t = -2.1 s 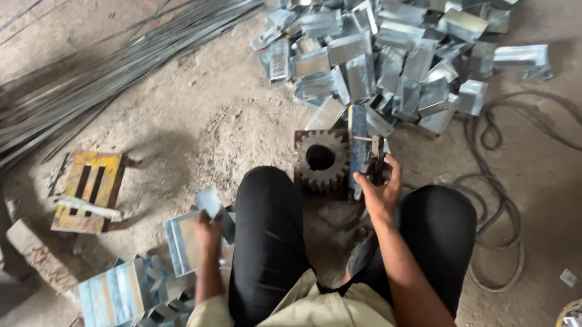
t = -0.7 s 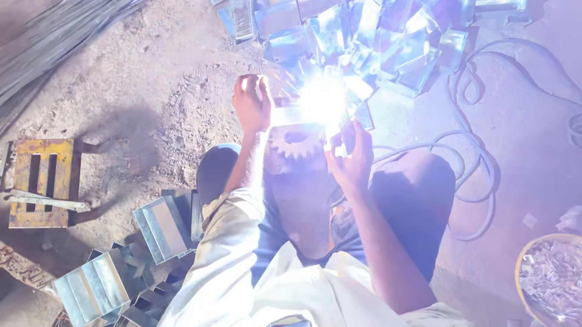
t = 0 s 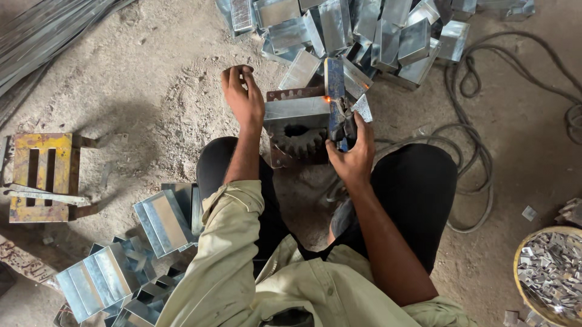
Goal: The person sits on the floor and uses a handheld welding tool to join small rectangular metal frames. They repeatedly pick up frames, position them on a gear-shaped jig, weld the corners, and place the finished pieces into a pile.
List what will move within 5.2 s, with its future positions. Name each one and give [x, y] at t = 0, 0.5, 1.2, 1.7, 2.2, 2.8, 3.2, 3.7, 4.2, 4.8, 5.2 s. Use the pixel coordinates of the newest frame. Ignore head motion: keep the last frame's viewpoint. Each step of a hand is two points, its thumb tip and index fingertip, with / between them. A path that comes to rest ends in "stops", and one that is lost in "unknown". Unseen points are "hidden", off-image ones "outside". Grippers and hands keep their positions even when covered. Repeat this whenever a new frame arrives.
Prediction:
welding electrode holder: [346, 124] [346, 121] [356, 120] [349, 124] [345, 125] [346, 129] [346, 127] [355, 120] [358, 121] [350, 124] [350, 123]
rectangular sheet-metal frame: [293, 109] [291, 108] [299, 108] [297, 96] [295, 97] [296, 100] [295, 99] [297, 96] [294, 105] [298, 109] [296, 104]
left hand: [245, 69]/[248, 71] [243, 68]/[248, 68] [304, 119]/[294, 95] [294, 93]/[288, 91] [268, 101]/[264, 104] [255, 101]/[253, 106] [252, 102]/[251, 106] [284, 95]/[289, 99] [298, 120]/[299, 110] [302, 92]/[303, 87] [269, 75]/[271, 83]
right hand: [328, 142]/[357, 111] [330, 141]/[357, 113] [334, 138]/[366, 113] [331, 143]/[362, 112] [331, 144]/[358, 114] [332, 141]/[357, 115] [331, 140]/[357, 113] [337, 139]/[368, 113] [339, 141]/[370, 116] [331, 141]/[361, 113] [331, 141]/[360, 113]

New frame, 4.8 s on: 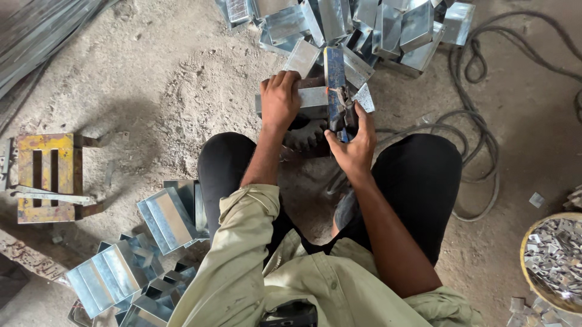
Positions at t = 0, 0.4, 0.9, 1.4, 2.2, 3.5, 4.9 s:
welding electrode holder: [346, 114] [346, 112] [351, 109] [355, 105] [342, 113] [348, 109] [357, 121]
rectangular sheet-metal frame: [293, 100] [290, 96] [294, 95] [298, 94] [288, 86] [290, 89] [192, 13]
left hand: [296, 82]/[296, 77] [261, 67]/[263, 75] [229, 65]/[228, 61] [300, 99]/[292, 65] [288, 83]/[284, 83] [247, 100]/[253, 105] [177, 33]/[182, 24]
right hand: [327, 132]/[356, 102] [327, 132]/[356, 102] [330, 128]/[359, 101] [335, 127]/[367, 99] [326, 133]/[354, 101] [330, 124]/[360, 96] [364, 110]/[364, 105]

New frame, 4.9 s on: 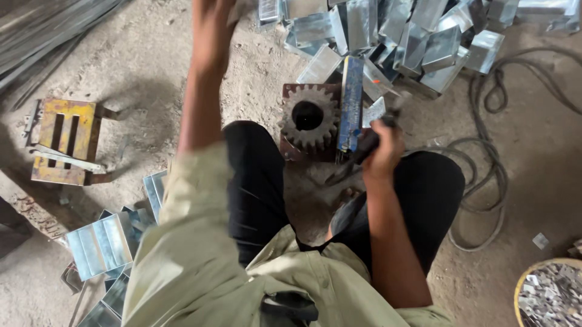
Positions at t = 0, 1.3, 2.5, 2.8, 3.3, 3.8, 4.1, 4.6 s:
welding electrode holder: [375, 134] [378, 125] [361, 118] [362, 120] [363, 127] [372, 114] [371, 115] [352, 116]
rectangular sheet-metal frame: [156, 193] [181, 185] [317, 90] [310, 88] [305, 85] [317, 91] [312, 71] [305, 80]
left hand: [220, 27]/[225, 20] [199, 181]/[190, 180] [313, 77]/[305, 78] [282, 62]/[283, 58] [258, 50]/[255, 46] [320, 106]/[317, 82] [317, 81]/[308, 71] [310, 83]/[305, 82]
right hand: [383, 124]/[385, 120] [364, 125]/[367, 124] [337, 133]/[373, 109] [339, 133]/[374, 110] [342, 130]/[377, 107] [346, 127]/[383, 107] [345, 129]/[382, 109] [332, 132]/[364, 104]

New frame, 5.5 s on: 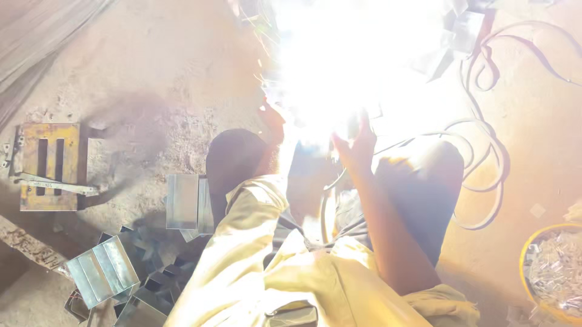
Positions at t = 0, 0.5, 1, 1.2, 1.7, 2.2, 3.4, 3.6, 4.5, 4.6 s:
welding electrode holder: [352, 123] [359, 109] [363, 107] [361, 109] [356, 114] [355, 116] [362, 112] [352, 115] stops
rectangular sheet-metal frame: [295, 92] [295, 96] [297, 86] [309, 95] [311, 95] [305, 96] [301, 87] stops
left hand: [266, 98]/[270, 102] [289, 83]/[294, 84] [295, 92]/[302, 82] [308, 86]/[312, 82] [301, 74]/[298, 72] [280, 70]/[277, 61] [304, 87]/[294, 81] [304, 86]/[295, 82] [269, 91]/[272, 100] [269, 93]/[273, 100]
right hand: [329, 127]/[359, 98] [336, 128]/[370, 103] [339, 126]/[374, 102] [337, 128]/[372, 102] [335, 130]/[368, 102] [335, 130]/[363, 102] [339, 129]/[373, 106] [331, 133]/[364, 104] [330, 131]/[359, 102] [330, 132]/[359, 102]

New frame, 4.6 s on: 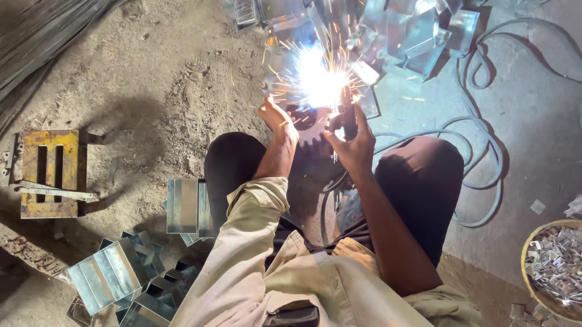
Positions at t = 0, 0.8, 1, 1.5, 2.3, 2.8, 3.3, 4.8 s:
welding electrode holder: [346, 114] [365, 104] [368, 104] [357, 104] [351, 110] [342, 116] [346, 118] [486, 181]
rectangular sheet-metal frame: [295, 90] outside hidden hidden hidden hidden hidden hidden
dark smartphone: [292, 315] [292, 315] [292, 315] outside outside [213, 315] [223, 326] outside
left hand: [266, 95]/[270, 102] outside outside outside/[310, 313] outside/[275, 310] outside/[270, 316] outside outside/[295, 309]
right hand: [327, 132]/[355, 102] [341, 119]/[375, 96] [346, 114]/[375, 92] [335, 120]/[363, 94] [332, 122]/[360, 94] [327, 132]/[346, 100] [335, 131]/[352, 100] [507, 181]/[474, 173]

